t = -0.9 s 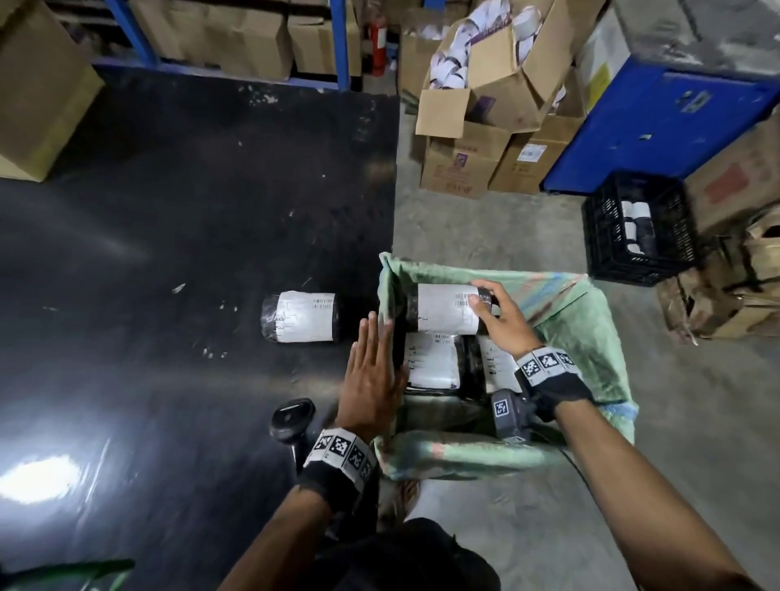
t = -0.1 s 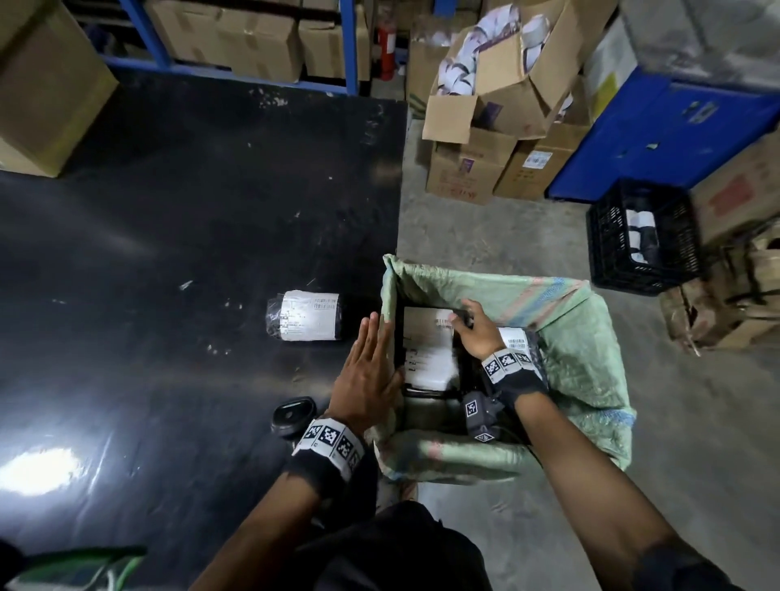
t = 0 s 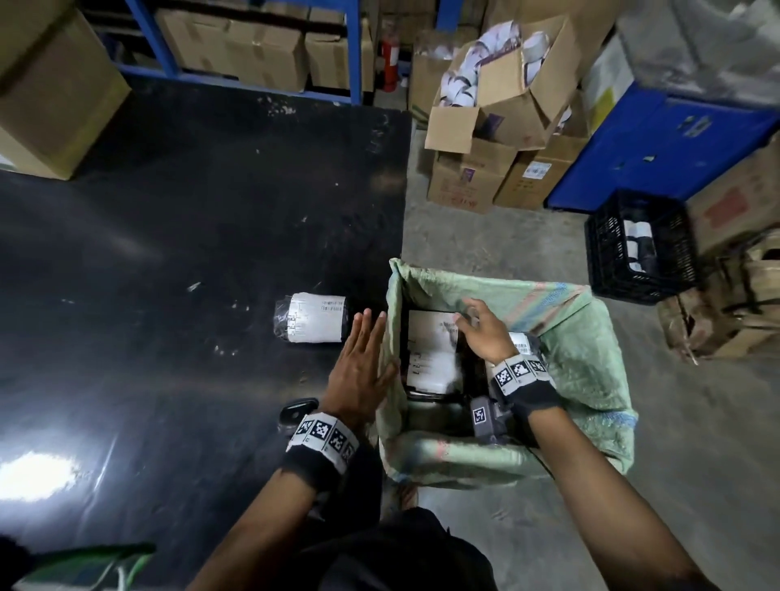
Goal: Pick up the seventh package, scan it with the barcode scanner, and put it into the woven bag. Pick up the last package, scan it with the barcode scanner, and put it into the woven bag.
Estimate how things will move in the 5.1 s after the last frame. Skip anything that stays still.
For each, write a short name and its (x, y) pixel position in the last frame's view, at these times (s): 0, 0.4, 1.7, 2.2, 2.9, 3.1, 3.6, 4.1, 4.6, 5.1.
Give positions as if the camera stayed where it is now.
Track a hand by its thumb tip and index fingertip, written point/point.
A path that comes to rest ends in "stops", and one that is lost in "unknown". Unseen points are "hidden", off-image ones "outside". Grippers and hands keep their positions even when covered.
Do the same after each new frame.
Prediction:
black-wrapped cylindrical package with white label: (312, 318) (306, 318) (309, 326) (301, 334) (312, 324) (310, 327) (307, 336) (247, 341) (224, 350) (242, 347)
black handheld barcode scanner: (296, 417) (296, 417) (297, 422) (319, 399) (377, 375) (380, 373) (371, 373) (329, 398) (309, 384) (309, 386)
left hand: (399, 356)/(380, 312) (295, 322)/(287, 292) (297, 323)/(292, 306) (288, 328)/(279, 314) (299, 323)/(280, 307) (296, 326)/(278, 307) (297, 334)/(277, 314) (234, 341)/(209, 328) (207, 348)/(187, 337) (224, 342)/(210, 327)
right hand: (454, 314)/(461, 301) (350, 346)/(351, 329) (292, 423)/(309, 392) (322, 392)/(336, 357) (394, 358)/(386, 324) (397, 358)/(390, 323) (386, 356)/(382, 322) (326, 384)/(332, 361) (303, 372)/(321, 356) (310, 346)/(319, 321)

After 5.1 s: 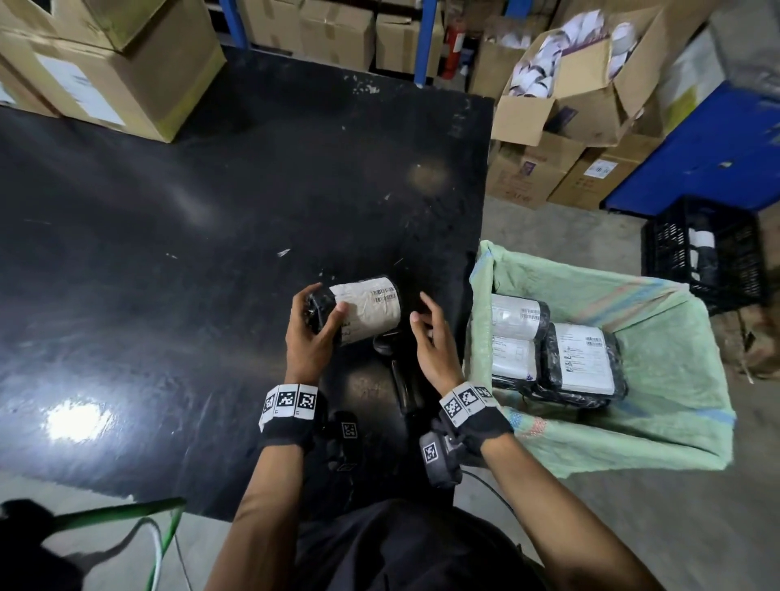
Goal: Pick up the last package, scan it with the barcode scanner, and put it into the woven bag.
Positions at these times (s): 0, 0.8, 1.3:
black-wrapped cylindrical package with white label: (356, 310) (554, 324) (607, 323)
left hand: (345, 302)/(326, 287) (520, 303)/(514, 276) (508, 330)/(487, 295)
right hand: (413, 315)/(419, 293) (598, 310)/(590, 295) (633, 306)/(628, 298)

